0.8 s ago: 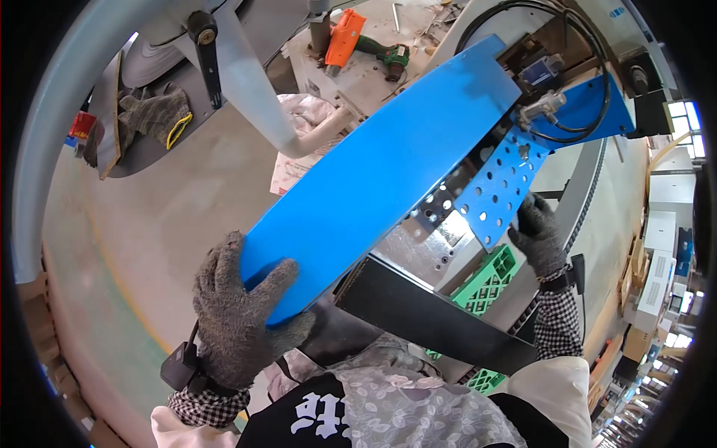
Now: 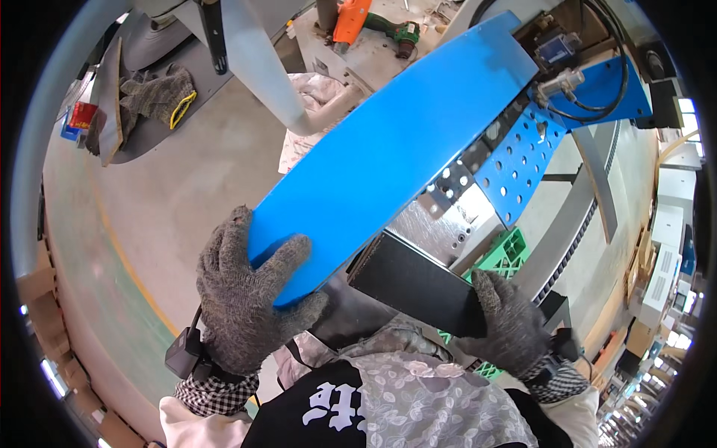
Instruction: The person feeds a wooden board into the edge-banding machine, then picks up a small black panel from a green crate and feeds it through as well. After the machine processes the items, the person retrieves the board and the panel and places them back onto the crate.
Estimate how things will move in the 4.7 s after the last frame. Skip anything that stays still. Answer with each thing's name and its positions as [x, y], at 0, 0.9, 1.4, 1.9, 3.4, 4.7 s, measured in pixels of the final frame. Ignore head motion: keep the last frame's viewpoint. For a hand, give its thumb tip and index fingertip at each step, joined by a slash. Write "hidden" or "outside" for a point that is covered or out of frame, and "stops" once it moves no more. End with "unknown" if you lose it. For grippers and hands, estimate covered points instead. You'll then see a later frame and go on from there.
long black panel: [431, 291] hidden hidden [604, 179] hidden hidden
long black panel: hidden [451, 295] [451, 295] [432, 286] [609, 224] [634, 141]
long black panel: hidden hidden hidden hidden [458, 296] [571, 185]
right hand: [465, 340]/[480, 270] [527, 218]/[537, 183] [543, 190]/[555, 156] [460, 339]/[468, 277] [556, 165]/[565, 136] [534, 209]/[545, 171]

